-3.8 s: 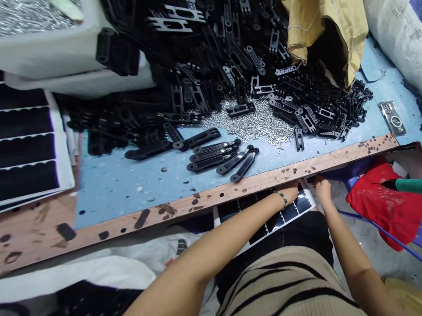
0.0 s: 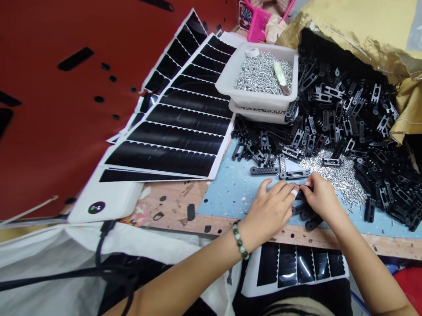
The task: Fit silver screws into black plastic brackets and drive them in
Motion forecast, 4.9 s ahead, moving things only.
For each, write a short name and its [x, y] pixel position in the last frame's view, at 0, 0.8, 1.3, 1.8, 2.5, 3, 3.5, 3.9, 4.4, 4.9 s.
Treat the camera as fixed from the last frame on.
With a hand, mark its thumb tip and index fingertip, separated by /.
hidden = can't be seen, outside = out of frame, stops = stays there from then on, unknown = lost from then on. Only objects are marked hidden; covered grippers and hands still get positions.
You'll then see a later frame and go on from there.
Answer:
bunch of black plastic brackets: [305, 204] [307, 199] [223, 271] hidden hidden hidden hidden hidden hidden hidden
black plastic bracket: hidden hidden hidden [369, 235] [392, 216] [384, 207] [364, 218] [362, 225] [343, 197] [339, 186]
left hand: [291, 202]/[301, 191] [308, 214]/[311, 188] [245, 284]/[260, 233] unknown
right hand: [305, 185]/[307, 183] [313, 206]/[311, 186] [330, 197]/[328, 186] [314, 209]/[310, 195] [386, 156]/[391, 151] [389, 160]/[393, 150] [377, 176]/[375, 174] [336, 208]/[333, 210] [335, 194]/[330, 193] [322, 200]/[323, 198]

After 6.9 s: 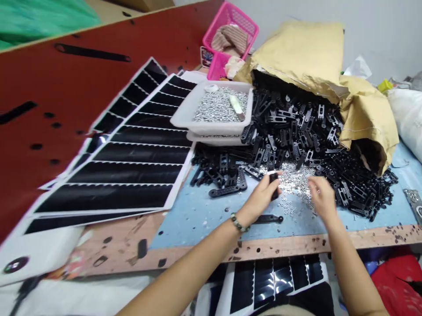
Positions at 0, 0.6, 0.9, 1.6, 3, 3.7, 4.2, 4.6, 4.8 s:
black plastic bracket: [274, 185] [274, 187] [285, 185] [281, 200] [271, 205] [272, 214] stops
black plastic bracket: hidden hidden hidden hidden hidden [283, 196] [276, 188] [285, 177] [291, 180]
left hand: [279, 180]/[282, 174] [280, 188]/[278, 191] [291, 189]/[288, 192] [285, 203]/[278, 206] [271, 206]/[276, 207] [295, 191]/[295, 192] [285, 186]/[284, 185] [297, 181]/[296, 178] [305, 183]/[304, 180]
right hand: [313, 183]/[310, 178] [345, 160]/[347, 153] [331, 167]/[330, 162] [290, 197]/[287, 197] [285, 203]/[282, 203] [312, 188]/[303, 185] [343, 157]/[340, 156] [314, 181]/[312, 182] [310, 189]/[305, 188]

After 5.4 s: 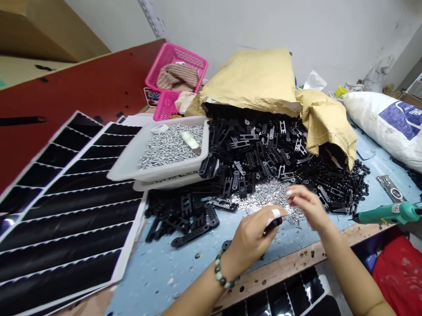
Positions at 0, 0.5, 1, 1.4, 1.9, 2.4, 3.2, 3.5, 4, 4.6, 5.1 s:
black plastic bracket: [272, 225] [246, 228] [230, 242] [229, 232] [229, 235] [232, 241] [225, 250] stops
black plastic bracket: hidden hidden hidden hidden hidden hidden [227, 207] [238, 203] [241, 207] [238, 207] [232, 226]
left hand: [276, 220]/[285, 215] [256, 225]/[259, 219] [260, 229]/[259, 229] [249, 225]/[247, 231] [250, 227]/[254, 227] [248, 232]/[256, 232] [249, 205]/[248, 209] [255, 202]/[251, 209] [260, 205]/[259, 208] [267, 203]/[266, 201] [259, 217]/[256, 223]
right hand: [298, 194]/[292, 192] [308, 162]/[309, 159] [262, 225]/[262, 225] [264, 223]/[262, 218] [265, 228]/[263, 223] [261, 227]/[258, 227] [313, 174]/[310, 173] [298, 167]/[300, 161] [300, 168]/[301, 161] [281, 191]/[282, 186] [266, 214]/[263, 211]

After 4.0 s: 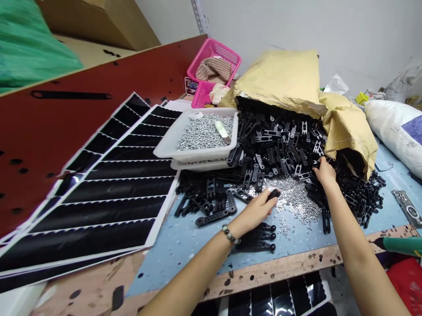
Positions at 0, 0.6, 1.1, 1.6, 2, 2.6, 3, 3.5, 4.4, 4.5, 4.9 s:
black plastic bracket: [272, 196] [274, 195] [268, 212] [269, 218] [263, 222] [262, 230] stops
black plastic bracket: hidden hidden hidden hidden hidden [280, 197] [272, 202] [276, 211] [269, 208] [267, 209] [274, 221]
left hand: [279, 198]/[276, 201] [286, 197]/[284, 195] [278, 209]/[273, 214] [274, 216]/[275, 218] [267, 218]/[271, 221] [288, 202]/[287, 200] [280, 203]/[276, 208] [282, 212]/[275, 216] [272, 209]/[271, 213] [273, 210]/[271, 213] [277, 220]/[280, 220]
right hand: [316, 169]/[318, 162] [300, 187]/[301, 183] [284, 207]/[282, 204] [282, 219]/[282, 212] [284, 215]/[278, 215] [296, 198]/[291, 193] [297, 201]/[293, 199] [285, 205]/[282, 208] [283, 220]/[281, 218] [283, 219]/[282, 219] [285, 224]/[280, 222]

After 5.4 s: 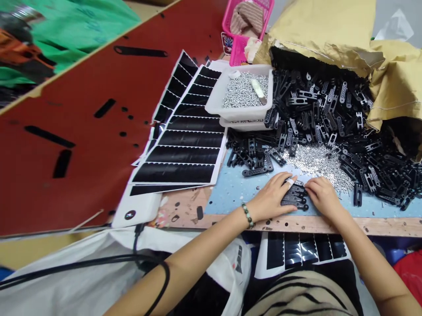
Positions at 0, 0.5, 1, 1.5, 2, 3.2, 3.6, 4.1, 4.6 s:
left hand: [295, 211]/[298, 178] [298, 175]/[303, 165] [318, 154]/[318, 156] [324, 160]/[324, 164] [298, 168]/[300, 167] [298, 189]/[300, 191] [298, 165]/[296, 170] [295, 184]/[297, 186] [292, 192]/[293, 196]
right hand: [306, 190]/[302, 189] [324, 168]/[321, 164] [329, 161]/[323, 158] [335, 166]/[329, 166] [315, 175]/[313, 174] [306, 172]/[303, 174] [304, 172]/[302, 177] [309, 190]/[304, 191] [299, 198]/[296, 201]

